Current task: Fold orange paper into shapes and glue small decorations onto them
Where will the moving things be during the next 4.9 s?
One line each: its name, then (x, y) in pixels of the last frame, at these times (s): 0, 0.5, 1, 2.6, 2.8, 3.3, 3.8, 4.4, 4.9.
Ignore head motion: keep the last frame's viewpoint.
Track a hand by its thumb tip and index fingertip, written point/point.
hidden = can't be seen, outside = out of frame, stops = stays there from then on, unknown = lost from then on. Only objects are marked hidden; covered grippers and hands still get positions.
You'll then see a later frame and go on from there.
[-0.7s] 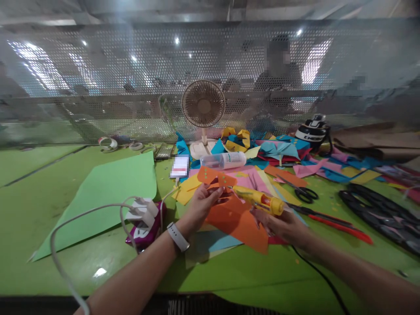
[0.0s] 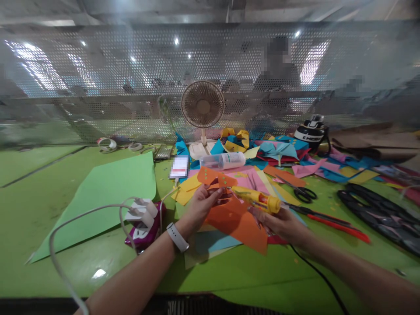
yellow hot glue gun: (260, 199) (260, 199) (260, 199) hidden (370, 213) stops
small folded orange paper shape: (216, 179) (216, 178) (216, 179) (207, 175) (206, 174) (207, 175) stops
metal tweezers: (253, 182) (253, 182) (253, 182) (253, 182) (253, 182) (259, 170) (260, 175) (255, 177) (254, 179)
left hand: (226, 190)/(223, 188) (226, 190)/(224, 187) (227, 190)/(226, 187) (216, 182)/(213, 180) (214, 181)/(212, 179) (215, 182)/(212, 180) stops
right hand: (248, 212)/(258, 221) (248, 213)/(255, 218) (247, 213)/(250, 210) unknown

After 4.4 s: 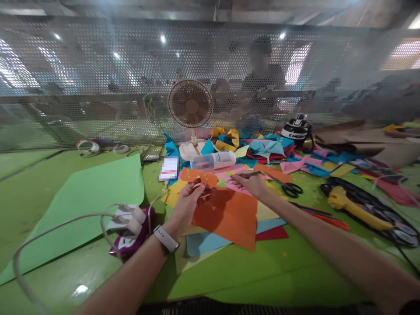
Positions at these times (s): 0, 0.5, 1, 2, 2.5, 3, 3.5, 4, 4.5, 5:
small folded orange paper shape: (199, 178) (199, 178) (199, 178) (203, 186) (204, 187) (204, 187) (206, 187) stops
metal tweezers: (245, 176) (244, 178) (245, 178) (241, 200) (241, 199) (242, 202) (244, 203) (248, 198) (256, 182) (254, 182)
left hand: (207, 184)/(204, 185) (207, 184)/(205, 183) (207, 185)/(204, 184) (210, 193)/(206, 192) (213, 193)/(209, 192) (216, 193)/(211, 193) stops
right hand: (232, 175)/(232, 179) (231, 178)/(231, 181) (231, 177)/(232, 181) (224, 200)/(219, 199) (223, 200)/(219, 199) (226, 208)/(220, 203) (228, 208)/(221, 206) (229, 200)/(225, 201) (236, 182)/(234, 185) (234, 182)/(233, 185)

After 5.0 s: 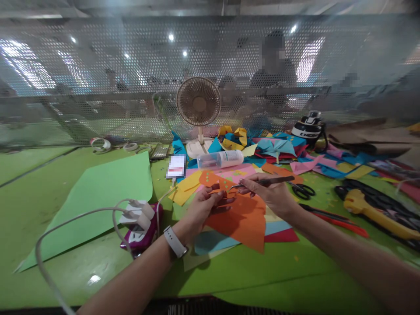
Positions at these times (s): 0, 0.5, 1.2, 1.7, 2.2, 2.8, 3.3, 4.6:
metal tweezers: (264, 181) (265, 181) (264, 183) (264, 184) (263, 183) (253, 188) (253, 187) (242, 197)
left hand: (224, 192)/(220, 189) (226, 192)/(221, 190) (229, 195)/(222, 190) (231, 196)/(225, 194) (231, 198)/(224, 191) (233, 197)/(226, 195) (234, 198)/(228, 194) (235, 201)/(231, 196)
right hand: (243, 181)/(241, 184) (243, 181)/(241, 184) (243, 182)/(241, 185) (243, 184)/(241, 187) (245, 179)/(240, 175) (236, 190)/(233, 183) (238, 186)/(234, 183) (241, 193)/(233, 188)

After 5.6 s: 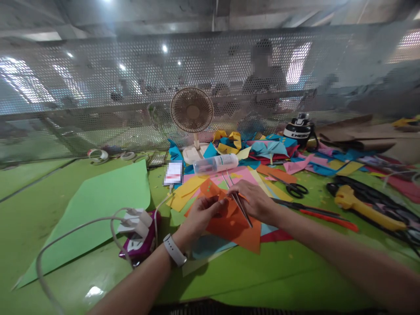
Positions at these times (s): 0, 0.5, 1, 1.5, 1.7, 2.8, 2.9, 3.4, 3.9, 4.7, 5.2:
small folded orange paper shape: (216, 193) (217, 196) (213, 193) (215, 193) (213, 194) (219, 183) (220, 183) (226, 189) (222, 186) (237, 141) (244, 142)
metal tweezers: (239, 201) (244, 190) (257, 185) (258, 179) stops
large orange paper sheet: (234, 224) (234, 224) (234, 224) (234, 224) (234, 224) (234, 224) (234, 224) (234, 224) (234, 224) (234, 224) (228, 216)
left hand: (230, 202)/(227, 209) (230, 202)/(227, 207) (223, 200)/(221, 200) (225, 200)/(224, 196) (223, 198)/(221, 196) (208, 186)/(204, 177) (211, 187)/(206, 177) (216, 189)/(214, 182) (214, 188)/(211, 181) (205, 185)/(205, 181) (212, 189)/(211, 184)
right hand: (234, 198)/(228, 198) (242, 186)/(235, 181) (262, 176)/(255, 176) (232, 200)/(235, 201) (231, 205)/(233, 204) (241, 178)/(242, 184) (238, 183)/(240, 185) (240, 182)/(238, 184) (237, 179)/(233, 172) (245, 138)/(246, 129) (237, 197)/(229, 178)

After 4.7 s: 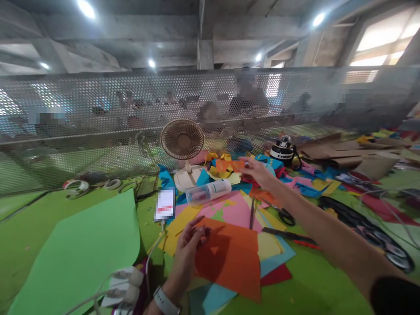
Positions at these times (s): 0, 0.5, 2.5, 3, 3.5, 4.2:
large orange paper sheet: (230, 257) (229, 257) (257, 262) stops
black and white water bottle: (282, 151) (282, 151) (282, 151) (282, 149) (295, 135) (284, 289)
left hand: (204, 226)/(202, 217) (211, 233)/(210, 224) (238, 288)/(232, 239) (237, 289)/(230, 232) (238, 262)/(233, 222) (257, 283)/(243, 226)
right hand: (239, 169)/(239, 158) (238, 239)/(227, 214) (290, 148)/(294, 143) (276, 144)/(284, 139) (288, 126)/(303, 113) outside/(275, 222)

